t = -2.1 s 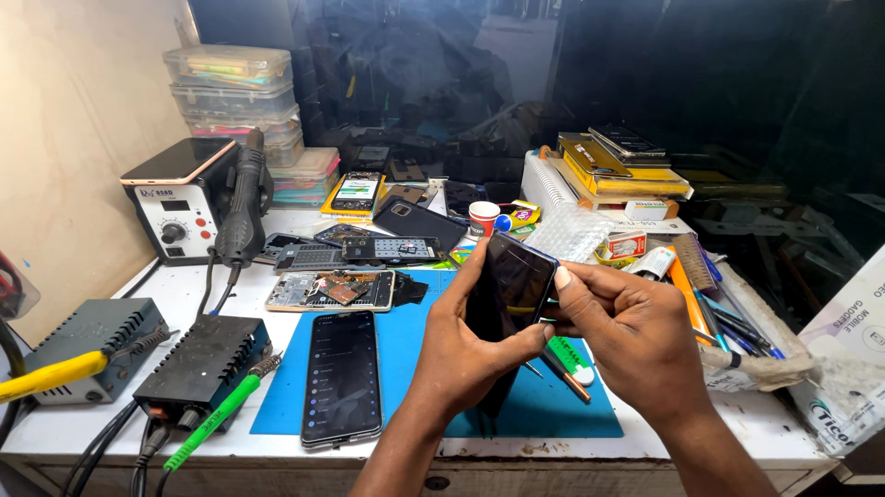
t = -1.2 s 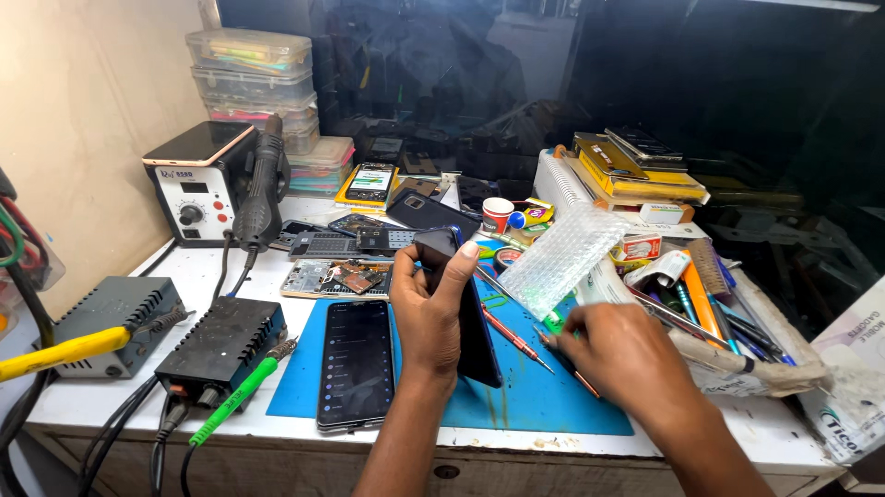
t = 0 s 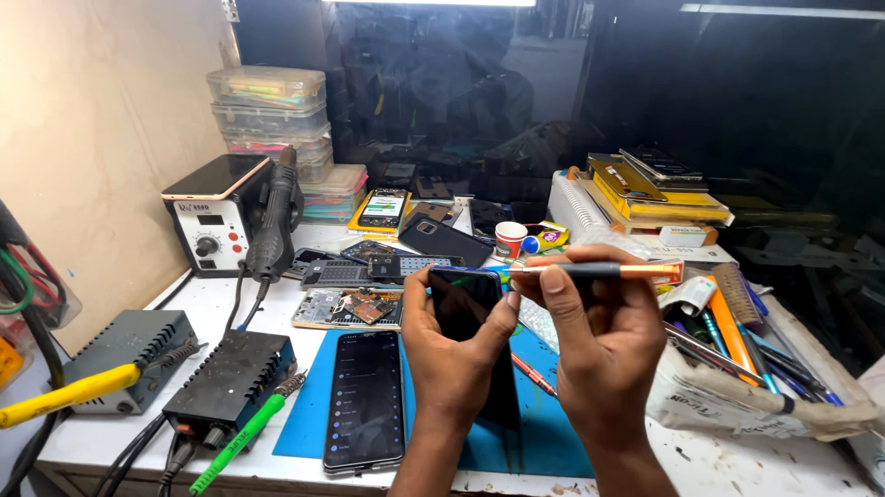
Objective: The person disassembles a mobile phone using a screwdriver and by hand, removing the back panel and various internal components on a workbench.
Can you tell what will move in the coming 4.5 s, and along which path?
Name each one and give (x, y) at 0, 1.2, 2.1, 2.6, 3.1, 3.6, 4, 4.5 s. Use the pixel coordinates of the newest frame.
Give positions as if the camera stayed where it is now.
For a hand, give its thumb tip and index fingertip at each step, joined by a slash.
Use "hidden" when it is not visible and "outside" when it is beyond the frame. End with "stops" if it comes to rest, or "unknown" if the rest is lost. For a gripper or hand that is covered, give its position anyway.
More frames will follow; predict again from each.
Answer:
blue smartphone with exposed battery: (477, 338) (486, 337) (513, 340) (544, 361) (546, 361) (553, 402) (541, 409) (539, 413)
orange and black pry tool: (595, 271) (607, 292) (654, 336) (709, 398) (707, 402) (704, 436) (711, 453) (712, 450)
left hand: (515, 297)/(466, 267) (531, 314)/(453, 271) (556, 341)/(489, 277) (585, 386)/(530, 298) (584, 390)/(533, 304) (589, 440)/(566, 339) (602, 449)/(569, 350) (598, 446)/(561, 347)
right hand: (557, 278)/(567, 254) (572, 283)/(587, 273) (615, 322)/(620, 319) (662, 368)/(679, 367) (656, 369)/(671, 370) (651, 411)/(666, 419) (662, 422)/(679, 428) (666, 419)/(679, 428)

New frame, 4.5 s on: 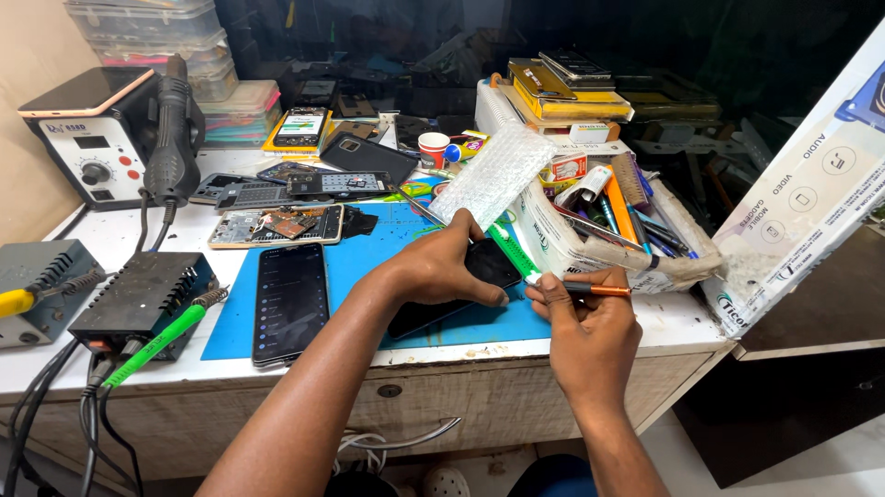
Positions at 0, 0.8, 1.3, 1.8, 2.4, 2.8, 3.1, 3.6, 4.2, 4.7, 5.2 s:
blue smartphone with exposed battery: (454, 293) (454, 293) (453, 294) (449, 297) (447, 303) (447, 303) (449, 304) (441, 288) (419, 225) (360, 205) (353, 215)
orange and black pry tool: (577, 287) (568, 286) (569, 285) (556, 294) (554, 290) (549, 285) (545, 278) (584, 269) (477, 224) (432, 243) (432, 243)
left hand: (500, 308)/(473, 237) (497, 308)/(472, 237) (497, 310)/(471, 238) (493, 310)/(466, 240) (494, 310)/(467, 239) (494, 309)/(467, 239) (496, 310)/(467, 239) (496, 278)/(460, 224) (443, 196)/(404, 159) (308, 161)/(362, 137) (287, 171)/(386, 144)
right hand: (549, 275)/(561, 282) (541, 274)/(557, 283) (543, 273)/(558, 277) (527, 279)/(545, 295) (522, 280)/(542, 295) (520, 278)/(542, 291) (516, 279)/(542, 286) (543, 269)/(558, 271) (472, 266)/(486, 226) (471, 265)/(483, 235) (472, 271)/(482, 250)

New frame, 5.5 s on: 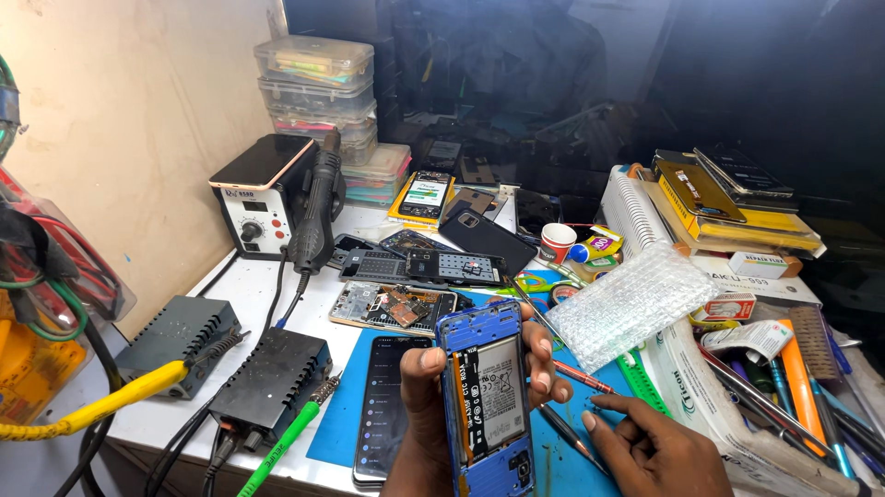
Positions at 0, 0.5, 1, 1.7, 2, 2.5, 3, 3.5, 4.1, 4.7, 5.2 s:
blue smartphone with exposed battery: (488, 403) (500, 390) (582, 396) (519, 287) (518, 293) (524, 296) (538, 303) (550, 315) (548, 323) (521, 302) (522, 306)
left hand: (426, 348)/(531, 310) (501, 354)/(506, 306) (629, 429)/(558, 339) (520, 241)/(483, 229) (521, 248)/(474, 234) (545, 266)/(495, 232) (579, 284)/(528, 235) (551, 253)/(552, 243) (553, 258)/(558, 243) (511, 240)/(518, 233) (508, 239)/(500, 233)
right hand: (587, 424)/(601, 396) (590, 424)/(603, 401) (579, 392)/(577, 365) (575, 339)/(570, 309) (566, 343)/(561, 312) (566, 363)/(560, 337) (573, 345)/(569, 342) (574, 299)/(573, 297) (569, 250)/(566, 258) (616, 292)/(595, 294) (551, 380)/(549, 335)

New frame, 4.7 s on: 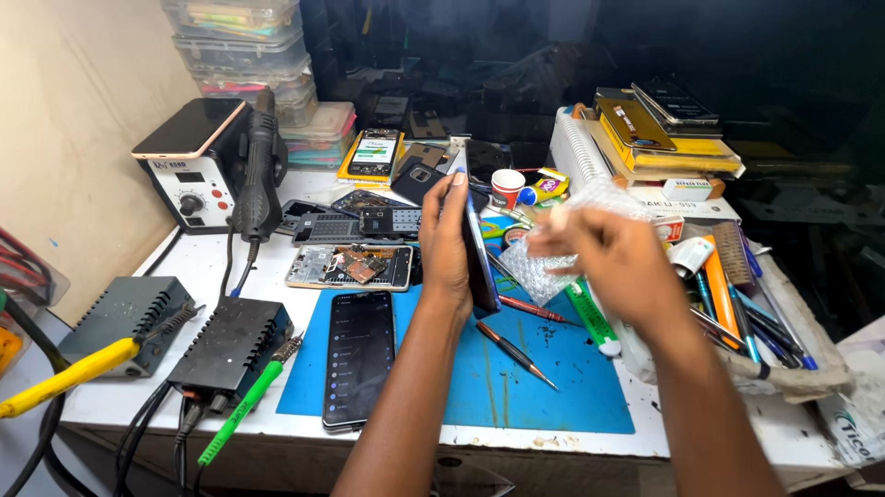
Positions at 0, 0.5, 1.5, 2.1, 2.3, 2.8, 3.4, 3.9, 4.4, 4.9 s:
blue smartphone with exposed battery: (474, 242) (473, 244) (462, 248) (453, 247) (455, 249) (462, 251) (471, 238) (474, 239) (480, 243) (506, 263)
left hand: (458, 182)/(466, 176) (454, 181)/(449, 178) (439, 185)/(451, 187) (414, 195)/(457, 194) (415, 196)/(457, 199) (421, 194)/(462, 203) (433, 183)/(470, 172) (429, 181)/(470, 165) (482, 193)/(467, 173) (547, 245)/(494, 191)
right hand: (557, 219)/(540, 225) (503, 306)/(499, 267) (481, 316)/(484, 271) (489, 303)/(483, 279) (491, 296)/(485, 277) (503, 292)/(491, 274) (535, 301)/(499, 252) (538, 288)/(506, 248) (554, 240)/(548, 206) (535, 221)/(526, 178)

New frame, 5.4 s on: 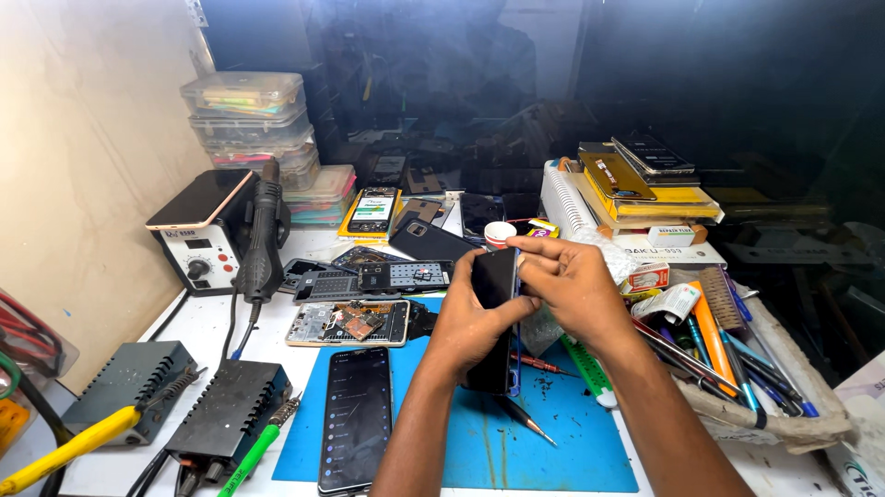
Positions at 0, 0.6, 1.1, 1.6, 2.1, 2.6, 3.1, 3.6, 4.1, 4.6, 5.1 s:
blue smartphone with exposed battery: (496, 320) (475, 302) (450, 300) (446, 306) (473, 316) (477, 313) (446, 292) (417, 294) (473, 313) (498, 326) (497, 328)
red precision screwdriver: (539, 364) (539, 364) (539, 364) (539, 364) (539, 364) (539, 364) (539, 364) (578, 301) (615, 242) (618, 243) (605, 243)
left hand: (537, 304)/(491, 253) (482, 256)/(496, 249) (403, 242)/(484, 219) (392, 248)/(491, 223) (443, 246)/(511, 245) (450, 245)/(512, 248) (403, 241)/(457, 235) (356, 257)/(415, 235) (429, 256)/(499, 247) (470, 259)/(542, 257) (469, 261)/(540, 262)
right hand: (520, 267)/(509, 242) (533, 227)/(523, 216) (521, 260)/(514, 251) (521, 264)/(515, 254) (489, 295)/(514, 233) (496, 284)/(518, 232) (517, 266)/(523, 245) (491, 339)/(507, 337) (605, 238)/(653, 222) (610, 240)/(659, 230) (600, 246)/(646, 229)

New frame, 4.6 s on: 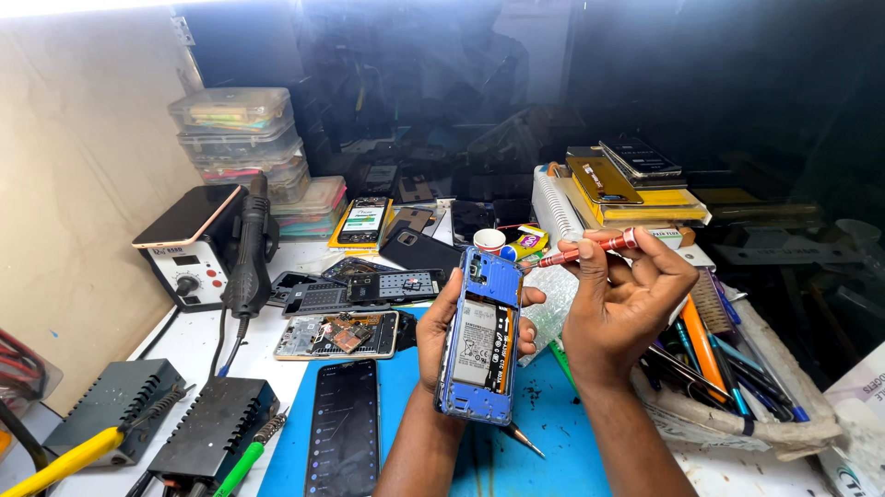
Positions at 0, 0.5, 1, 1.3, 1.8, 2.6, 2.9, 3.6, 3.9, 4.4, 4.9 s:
red precision screwdriver: (584, 251) (571, 251) (573, 251) (575, 251) (564, 252) (570, 254) (575, 253) (559, 250) (564, 246) (567, 255) (574, 251)
right hand: (589, 246)/(637, 234) (579, 251)/(623, 234) (571, 256)/(618, 238) (579, 249)/(627, 233) (571, 248)/(616, 231) (571, 243)/(625, 238) (574, 243)/(627, 241) (567, 251)/(612, 235) (563, 252)/(610, 230) (568, 246)/(614, 227) (584, 244)/(626, 218)

